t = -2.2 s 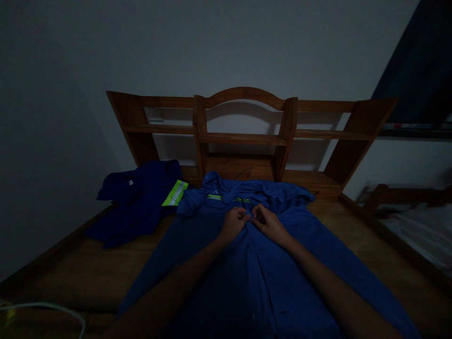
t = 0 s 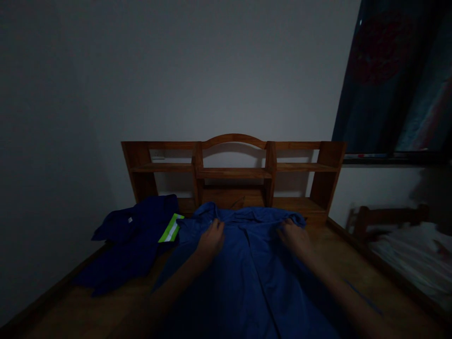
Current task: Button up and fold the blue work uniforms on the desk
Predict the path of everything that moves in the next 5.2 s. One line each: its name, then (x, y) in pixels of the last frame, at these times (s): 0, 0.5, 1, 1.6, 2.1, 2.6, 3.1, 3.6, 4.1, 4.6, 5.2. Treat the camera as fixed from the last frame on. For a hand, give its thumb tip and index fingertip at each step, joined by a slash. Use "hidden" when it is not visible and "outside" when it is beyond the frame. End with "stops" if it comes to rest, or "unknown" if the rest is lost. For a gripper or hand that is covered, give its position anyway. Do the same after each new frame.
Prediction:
left hand: (224, 236)/(225, 230) (248, 266)/(249, 261) (250, 250)/(248, 249) (256, 259)/(253, 258) (248, 253)/(247, 253) (251, 252)/(248, 249) (252, 254)/(248, 251) (250, 246)/(248, 250) (252, 250)/(247, 250) (251, 253)/(245, 252) (250, 254)/(245, 249)
right hand: (279, 231)/(279, 228) (261, 250)/(256, 254) (264, 254)/(260, 257) (259, 249)/(253, 244) (255, 252)/(251, 251) (254, 248)/(252, 247) (253, 253)/(253, 251) stops

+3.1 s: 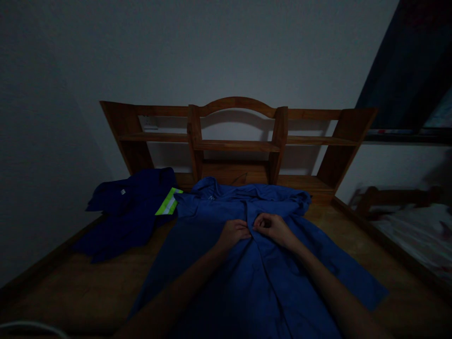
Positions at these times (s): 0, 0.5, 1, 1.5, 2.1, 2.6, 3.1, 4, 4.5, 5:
light blue button-up work shirt: (250, 250) (250, 251) (250, 251) (250, 252) (250, 252) (250, 252) (250, 252) (249, 253) (250, 253) (245, 262)
left hand: (254, 230)/(250, 227) (253, 222)/(250, 225) (255, 226)/(248, 226) (253, 229)/(247, 228) (252, 230)/(246, 224) (250, 233)/(248, 226) (255, 233)/(250, 228) (252, 233)/(249, 231) (252, 229)/(250, 228) (216, 237)/(214, 223)
right hand: (256, 229)/(255, 226) (255, 230)/(255, 227) (255, 229)/(254, 228) (255, 231)/(254, 228) (255, 229)/(255, 227) (257, 230)/(257, 229) (258, 229)/(256, 229) (256, 228)/(256, 229) (259, 225)/(256, 224) (323, 234)/(328, 237)

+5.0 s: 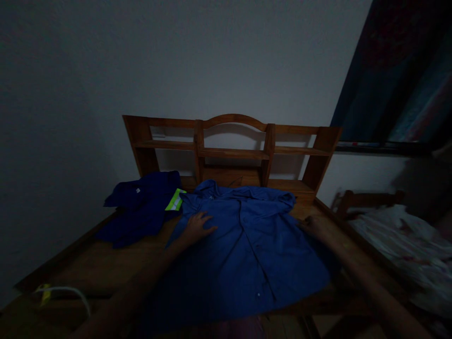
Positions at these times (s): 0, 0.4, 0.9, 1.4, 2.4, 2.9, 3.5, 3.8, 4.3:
light blue button-up work shirt: (240, 247) (244, 245) (245, 237) (243, 236) (243, 234) (243, 236) (243, 236) (239, 233) (239, 233)
left hand: (217, 227)/(215, 217) (238, 226)/(236, 214) (252, 227)/(250, 227) (253, 239)/(251, 234) (241, 214)/(238, 217) (244, 220)/(239, 222) (242, 217)/(237, 220) (235, 210)/(231, 213) (241, 215)/(240, 215)
right hand: (301, 224)/(304, 226) (317, 219)/(316, 216) (276, 239)/(265, 235) (269, 237)/(258, 235) (256, 214)/(256, 220) (256, 228)/(259, 234) (255, 229)/(252, 230) (252, 220)/(246, 209) (248, 214)/(244, 215)

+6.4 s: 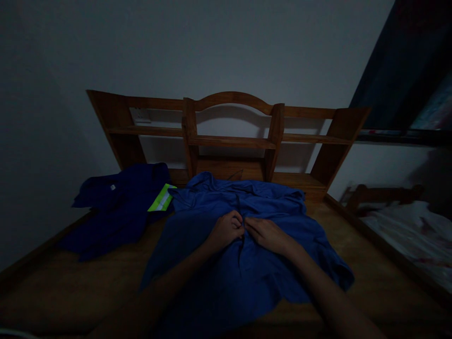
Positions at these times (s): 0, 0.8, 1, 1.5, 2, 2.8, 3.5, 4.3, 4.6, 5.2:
light blue button-up work shirt: (239, 242) (240, 242) (240, 243) (240, 243) (238, 243) (236, 244) (237, 250) (238, 247) (239, 247) (238, 254)
left hand: (243, 231)/(242, 223) (244, 224)/(241, 230) (243, 225)/(238, 231) (248, 227)/(240, 232) (247, 232)/(243, 226) (233, 223)/(234, 218) (235, 271)/(242, 263) (255, 255)/(252, 248) (259, 260)/(257, 259) (253, 286)/(254, 286)
right hand: (249, 228)/(248, 231) (247, 225)/(246, 229) (248, 221)/(247, 226) (249, 220)/(249, 227) (248, 222)/(249, 229) (248, 278)/(244, 266) (255, 265)/(250, 247) (258, 250)/(261, 245) (268, 244)/(265, 239) (264, 292)/(259, 283)

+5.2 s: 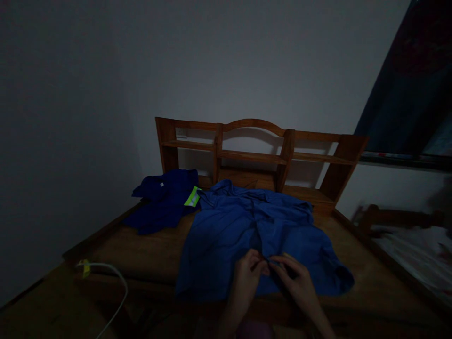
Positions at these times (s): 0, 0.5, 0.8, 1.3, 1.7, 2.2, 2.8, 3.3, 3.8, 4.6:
left hand: (265, 261)/(266, 262) (264, 263)/(266, 260) (264, 263)/(266, 261) (269, 258)/(266, 260) (267, 256)/(263, 258) (264, 260)/(258, 260) (270, 259)/(264, 254) (269, 256)/(262, 257) (269, 257)/(264, 253) (266, 254)/(260, 250)

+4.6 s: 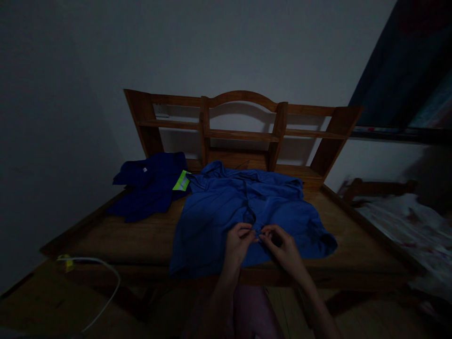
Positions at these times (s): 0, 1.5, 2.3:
left hand: (258, 231)/(252, 228) (259, 237)/(258, 231) (256, 236)/(259, 234)

